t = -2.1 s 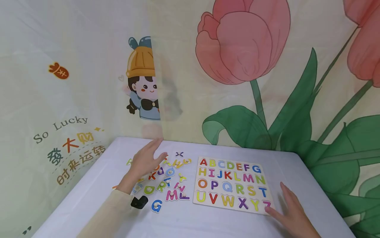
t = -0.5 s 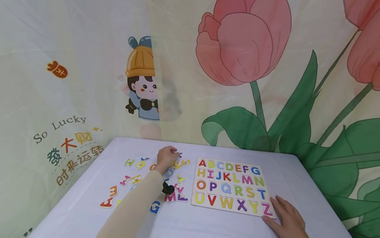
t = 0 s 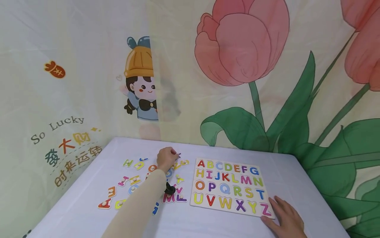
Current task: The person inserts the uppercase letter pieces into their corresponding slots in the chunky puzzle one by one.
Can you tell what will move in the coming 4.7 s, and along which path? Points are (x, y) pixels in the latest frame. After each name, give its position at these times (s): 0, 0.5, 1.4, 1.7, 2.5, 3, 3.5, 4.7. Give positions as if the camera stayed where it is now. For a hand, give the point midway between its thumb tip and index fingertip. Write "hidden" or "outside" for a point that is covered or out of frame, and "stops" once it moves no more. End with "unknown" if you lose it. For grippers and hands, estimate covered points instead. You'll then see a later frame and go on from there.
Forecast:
purple letter X piece: (178, 155) (178, 156) (215, 169) (230, 187) (243, 206) stops
left hand: (175, 156) (175, 154) (215, 168) (231, 186) (245, 203) (243, 204) (243, 204) (193, 192)

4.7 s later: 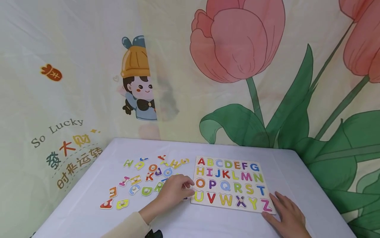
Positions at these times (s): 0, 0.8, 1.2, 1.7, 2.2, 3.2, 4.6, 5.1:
purple letter F piece: (185, 198) (183, 199) (182, 198) (182, 196) (189, 188) (227, 169) (245, 166) (245, 166)
left hand: (193, 191) (183, 198) (183, 199) (182, 199) (189, 191) (229, 170) (246, 166) (245, 166)

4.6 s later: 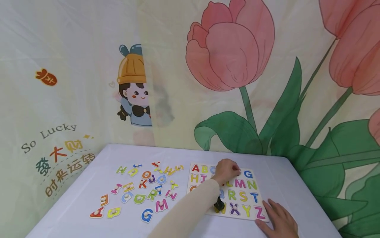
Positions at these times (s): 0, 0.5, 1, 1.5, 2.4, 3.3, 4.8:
left hand: (239, 172) (238, 173) (223, 172) (186, 178) (174, 185) (175, 183) (178, 182)

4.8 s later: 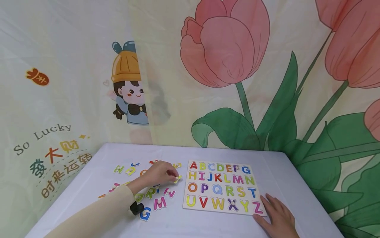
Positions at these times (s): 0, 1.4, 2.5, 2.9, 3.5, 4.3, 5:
yellow-green letter Y piece: (177, 178) (239, 198) (244, 206) stops
left hand: (176, 180) (238, 200) (246, 206) (234, 198) (177, 186) (168, 192) (169, 191)

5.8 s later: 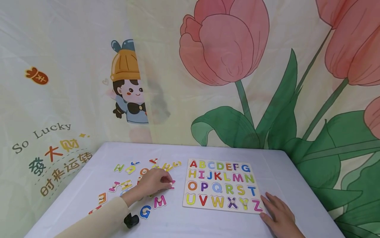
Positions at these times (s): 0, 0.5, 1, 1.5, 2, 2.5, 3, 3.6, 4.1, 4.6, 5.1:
pink letter Z piece: (170, 184) (171, 185) (177, 182) (203, 185) (227, 199) (245, 203) (255, 206) stops
left hand: (171, 185) (170, 185) (177, 183) (202, 188) (227, 200) (246, 202) (254, 205) (259, 205) (259, 206) (228, 190) (170, 178)

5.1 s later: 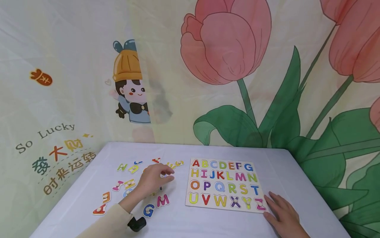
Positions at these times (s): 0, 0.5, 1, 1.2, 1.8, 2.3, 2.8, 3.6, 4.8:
blue letter T piece: (160, 188) (159, 186) (159, 186) (162, 184) (196, 183) (226, 186) (243, 189) (255, 190) (254, 190)
left hand: (172, 177) (158, 188) (158, 187) (161, 186) (195, 183) (226, 187) (243, 189) (256, 189) (195, 164)

